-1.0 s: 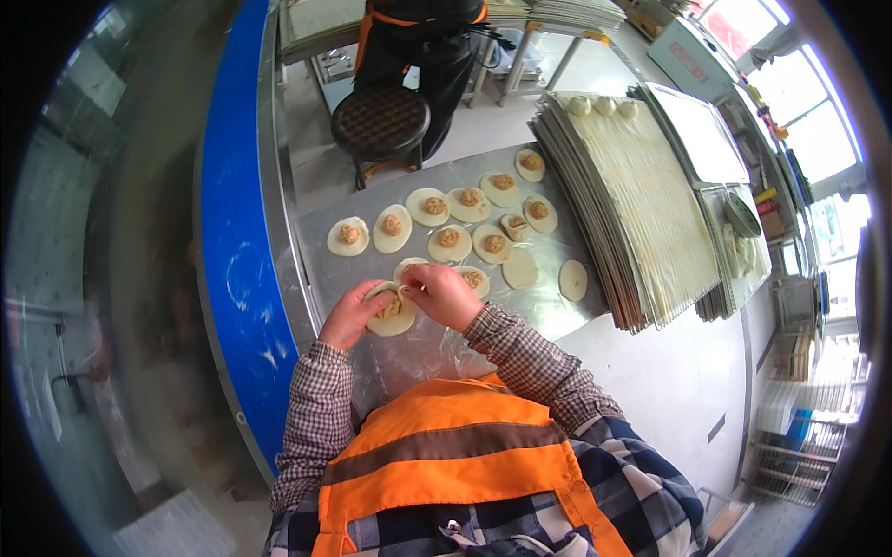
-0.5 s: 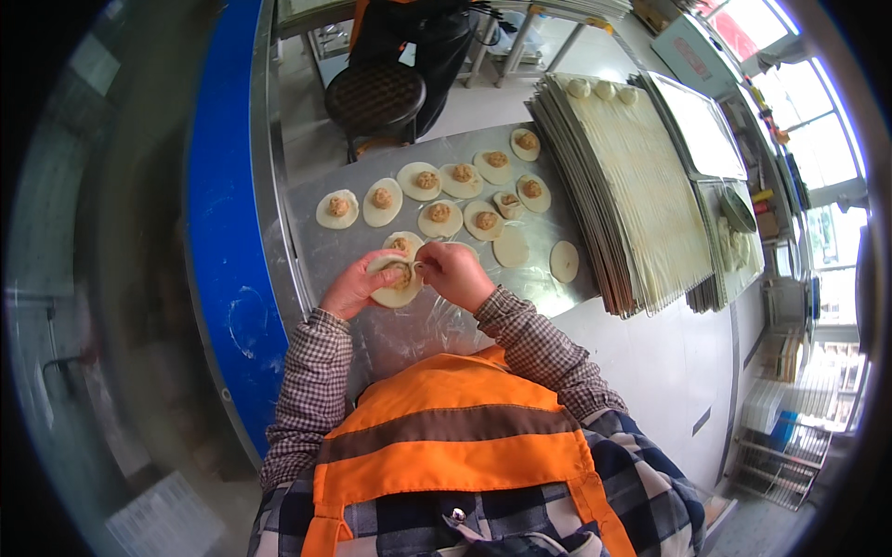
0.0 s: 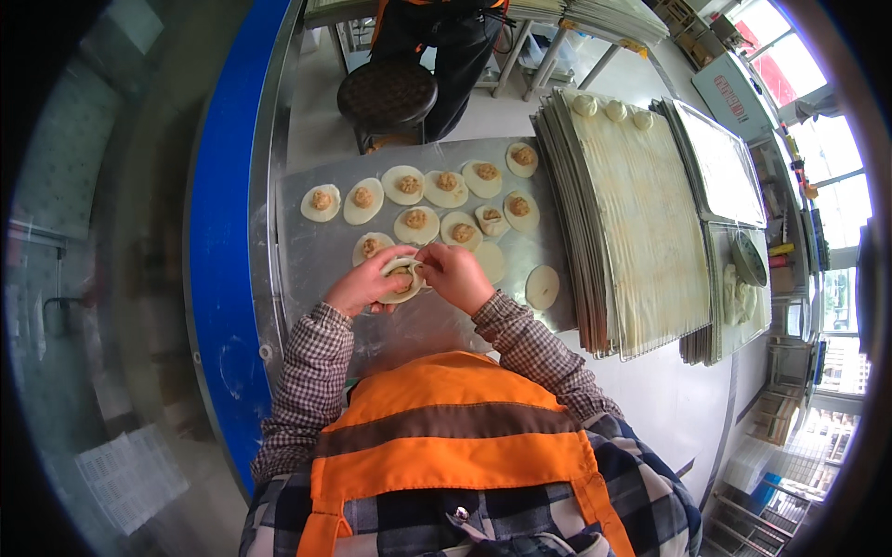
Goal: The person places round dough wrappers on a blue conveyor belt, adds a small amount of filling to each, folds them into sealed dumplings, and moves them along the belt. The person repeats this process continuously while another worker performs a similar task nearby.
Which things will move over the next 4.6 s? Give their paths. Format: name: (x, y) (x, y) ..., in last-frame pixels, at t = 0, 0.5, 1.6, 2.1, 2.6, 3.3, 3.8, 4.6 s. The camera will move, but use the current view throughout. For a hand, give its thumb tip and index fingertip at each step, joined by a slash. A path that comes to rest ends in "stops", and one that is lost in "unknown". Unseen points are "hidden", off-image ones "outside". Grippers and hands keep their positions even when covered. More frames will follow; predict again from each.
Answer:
round dough wrapper with meat filling (dumpling): (400, 280) (426, 273) (376, 263) (376, 274) (380, 278) (378, 280) (387, 280) (619, 206)
left hand: (406, 272)/(410, 260) (431, 275)/(428, 256) (352, 237)/(384, 248) (354, 242)/(392, 260) (367, 247)/(390, 257) (373, 250)/(393, 262) (380, 248)/(393, 258) (590, 168)/(606, 181)
right hand: (420, 266)/(421, 261) (443, 263)/(441, 254) (399, 264)/(397, 249) (398, 268)/(391, 259) (399, 275)/(397, 263) (401, 279)/(396, 269) (401, 287)/(398, 269) (615, 226)/(624, 190)

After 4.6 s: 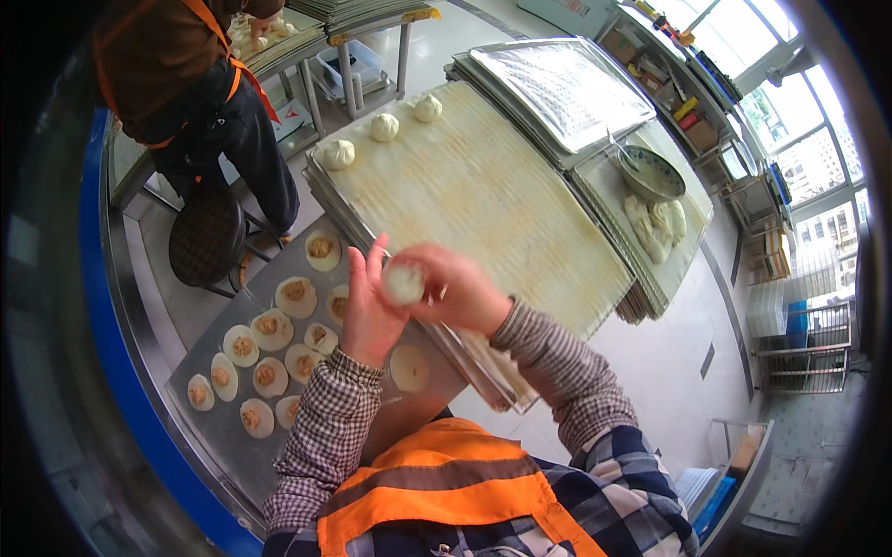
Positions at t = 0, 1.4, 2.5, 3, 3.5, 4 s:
round dough wrapper with meat filling (dumpling): (403, 283) (419, 111) stops
round dough wrapper with meat filling (dumpling): (256, 418) (276, 407) (244, 473) (245, 468) (240, 464) (241, 460)
left hand: (351, 256)/(389, 245) (282, 406)/(269, 391) (251, 461)/(254, 445) (250, 458)/(258, 445) (246, 460)/(251, 446) (244, 452)/(250, 445)
right hand: (408, 313)/(398, 260) (292, 375)/(284, 365) (237, 459)/(237, 451) (244, 459)/(244, 452) stops

